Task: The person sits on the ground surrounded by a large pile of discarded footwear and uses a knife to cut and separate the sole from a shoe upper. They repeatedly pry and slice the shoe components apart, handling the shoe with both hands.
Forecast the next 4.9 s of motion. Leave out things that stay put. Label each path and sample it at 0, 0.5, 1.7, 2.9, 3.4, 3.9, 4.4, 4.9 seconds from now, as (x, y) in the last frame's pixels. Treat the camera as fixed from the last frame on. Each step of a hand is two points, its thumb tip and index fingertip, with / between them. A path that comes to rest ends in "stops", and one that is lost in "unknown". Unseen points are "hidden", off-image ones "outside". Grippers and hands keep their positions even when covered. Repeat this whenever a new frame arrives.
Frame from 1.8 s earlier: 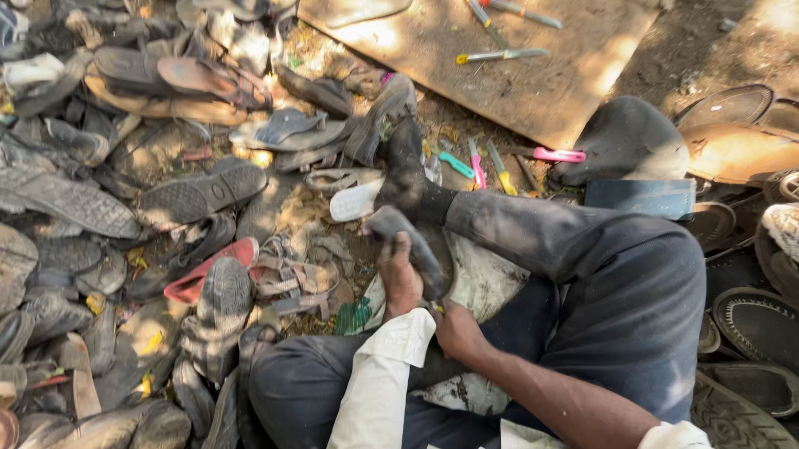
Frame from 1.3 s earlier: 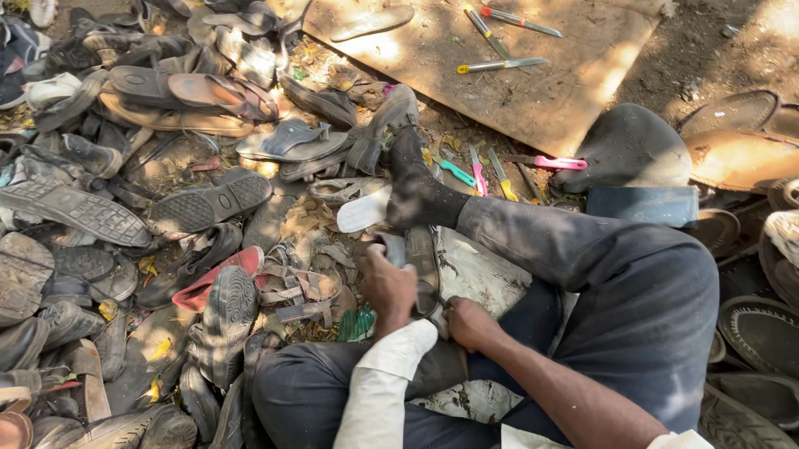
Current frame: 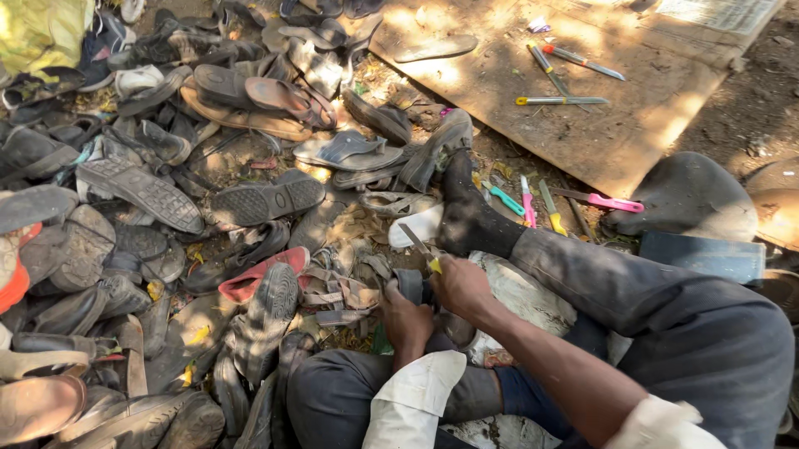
yellow-handled knife: (422, 251) (452, 175) hidden (506, 382) (530, 313) (486, 282) (513, 280) (544, 277)
dark shoe sole: (449, 319) (444, 298) (448, 307) (462, 312) (462, 312) (462, 312) hidden hidden
dark shoe upper: (408, 286) (402, 275) (410, 280) (367, 399) (298, 142) hidden hidden hidden
gray-beige strapped sandal: (397, 203) (397, 203) (397, 203) (397, 203) (397, 203) (397, 203) (397, 203) (378, 206)
left hand: (422, 303)/(393, 280) (421, 285)/(415, 281) (421, 284)/(410, 282) (333, 396)/(327, 396) (373, 178)/(351, 172) (348, 304)/(340, 300) (382, 230)/(376, 218) (366, 227)/(356, 230)
right hand: (434, 275)/(445, 271) (448, 175)/(439, 190) (445, 285)/(439, 280) (530, 401)/(523, 394) (526, 324)/(527, 303) (473, 313)/(474, 315) (517, 259)/(519, 264) (535, 295)/(536, 311)

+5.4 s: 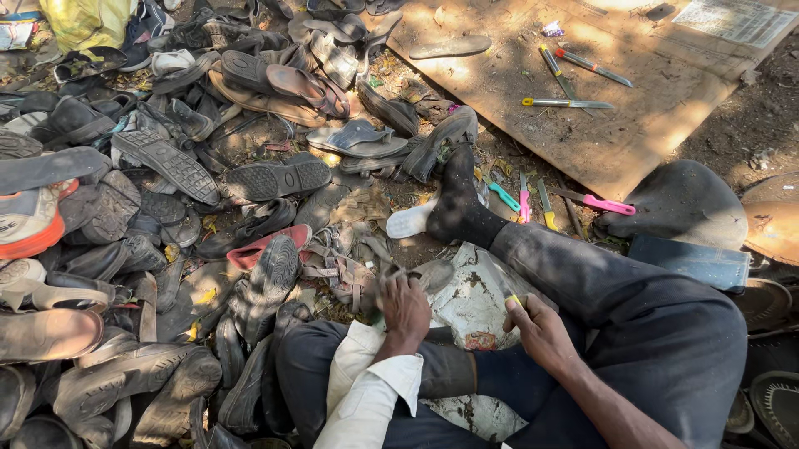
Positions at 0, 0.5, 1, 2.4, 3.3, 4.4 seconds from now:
yellow-handled knife: (507, 292) (474, 301) (444, 289) (437, 298) (452, 299) (474, 311)
gray-beige strapped sandal: (426, 278) (418, 263) (425, 257) (434, 257) (452, 267) (432, 275)
left hand: (421, 290)/(412, 283) (426, 272)/(418, 269) (424, 266)/(416, 262) (441, 269)/(434, 261) (455, 261)/(451, 270) (461, 301)/(457, 304)
right hand: (509, 301)/(510, 324) (487, 318)/(492, 314) (454, 316)/(460, 304) (437, 309)/(442, 314) (449, 311)/(454, 314) (473, 316)/(474, 317)

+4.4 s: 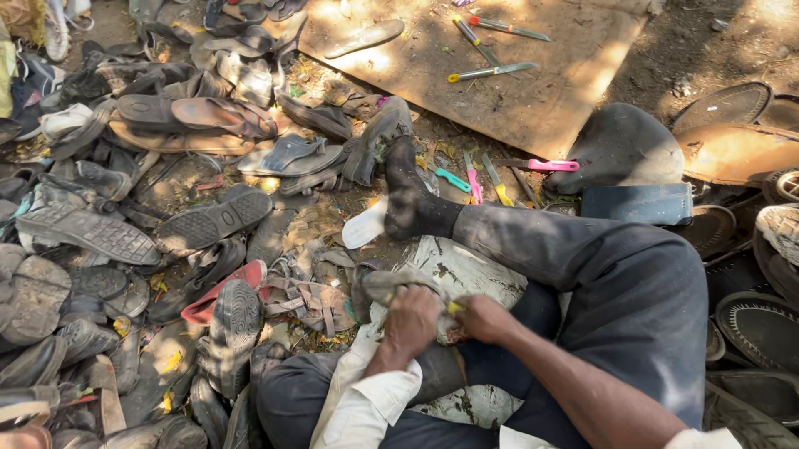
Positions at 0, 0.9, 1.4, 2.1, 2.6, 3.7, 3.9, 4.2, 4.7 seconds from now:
yellow-handled knife: (452, 307) (418, 290) (409, 306) (415, 294) (407, 287) (432, 299) (432, 298) (439, 314) (436, 312)
gray-beige strapped sandal: (398, 287) (380, 268) (364, 269) (381, 274) (381, 271) (400, 272) (400, 267) (395, 265) (393, 263)
left hand: (435, 303)/(432, 307) (402, 260)/(394, 261) (383, 254)/(384, 253) (401, 282)/(392, 286) (392, 284)/(386, 282) (411, 272)/(403, 273) (415, 270)/(406, 274) (410, 266)/(412, 259) (390, 261)/(395, 258)
right hand: (452, 313)/(453, 313) (417, 294)/(422, 294) (416, 323)/(421, 321) (420, 310)/(424, 302) (404, 291)/(411, 293) (433, 308)/(438, 309) (432, 308)/(438, 311) (439, 330)/(446, 333) (430, 321)/(439, 324)

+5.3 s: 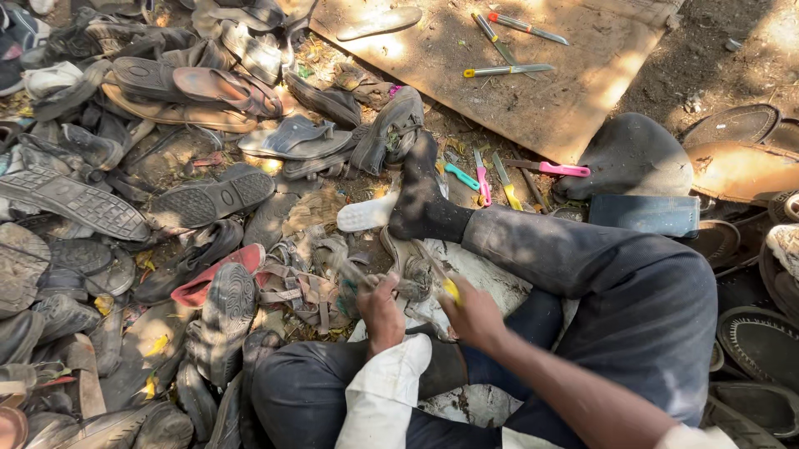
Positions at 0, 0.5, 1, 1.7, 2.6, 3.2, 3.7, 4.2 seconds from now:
yellow-handled knife: (442, 277) (441, 90) hidden hidden hidden (428, 298) (422, 295) (422, 278)
left hand: (391, 280)/(380, 269) (387, 290)/(376, 286) (396, 285)/(389, 293) (411, 332)/(396, 320) (399, 369)/(390, 363) (386, 274)/(378, 266) (375, 266)/(364, 276) (386, 274)/(383, 260)
right hand: (442, 300)/(452, 279) (432, 114)/(444, 108) (413, 282)/(408, 279) (430, 297)/(430, 300) (486, 325)/(455, 297) (447, 304)/(434, 298) (440, 303)/(428, 295) (443, 288)/(430, 280)

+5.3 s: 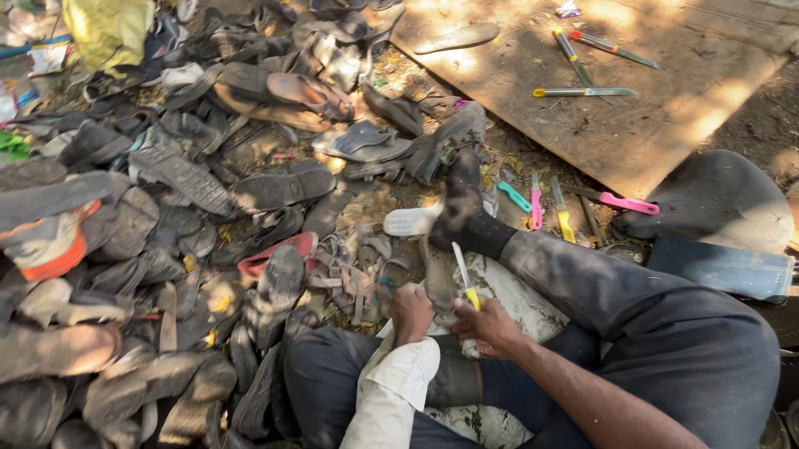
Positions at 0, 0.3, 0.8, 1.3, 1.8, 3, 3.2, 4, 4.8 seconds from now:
yellow-handled knife: (466, 279) (471, 274) (681, 308) (623, 271) (565, 274) (550, 279) (548, 289) (540, 302) (522, 276)
gray-beige strapped sandal: (439, 274) (442, 283) (587, 268) hidden hidden hidden hidden hidden hidden
small white sole: (412, 221) (412, 221) (412, 221) (412, 221) (430, 210) (396, 182) (411, 225) hidden hidden
brown sandal with gray sole: (328, 213) (328, 213) (328, 213) (328, 213) (328, 213) (328, 213) (328, 213) (314, 218) (409, 270)
left hand: (428, 290)/(426, 294) (430, 293)/(432, 300) (379, 273)/(354, 241) (376, 248)/(376, 248) (425, 229)/(429, 223) (381, 223)/(385, 212) (370, 263)/(389, 253) (360, 203)/(339, 181) (396, 251)/(383, 242)
right hand: (456, 303)/(458, 314) (456, 298)/(452, 303) (545, 303)/(543, 299) (569, 283)/(564, 276) (536, 290)/(532, 286) (524, 295)/(523, 295) (521, 303)/(520, 303) (520, 324)/(525, 321) (508, 299)/(516, 306)

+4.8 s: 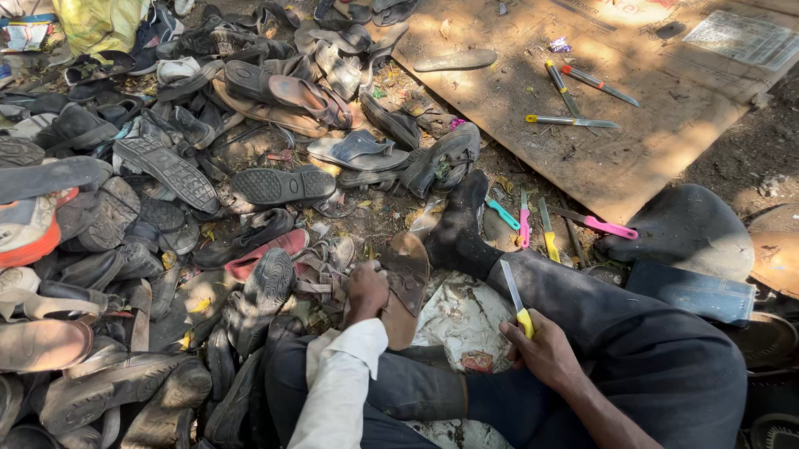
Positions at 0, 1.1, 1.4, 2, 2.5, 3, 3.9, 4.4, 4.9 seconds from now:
yellow-handled knife: (517, 302) (459, 288) (457, 289) (465, 305) (457, 316) (427, 276) (439, 313) (424, 329) (410, 304)
brown sandal with gray sole: (402, 289) (426, 295) (427, 302) (425, 304) (425, 304) (421, 297) (417, 304) (420, 301) (410, 308)
left hand: (392, 270)/(379, 261) (432, 276)/(428, 274) (433, 274)/(429, 272) (430, 277)/(426, 273) (436, 280)/(415, 271) (396, 283)/(398, 284) (384, 295)/(387, 293) (370, 299)/(378, 302) (343, 301)/(348, 298)
right hand: (503, 324)/(509, 331) (468, 297)/(466, 292) (470, 304)/(468, 293) (471, 314)/(469, 309) (469, 328)/(463, 318) (438, 290)/(435, 276) (443, 329)/(440, 320) (439, 359)/(436, 346) (426, 319)/(427, 323)

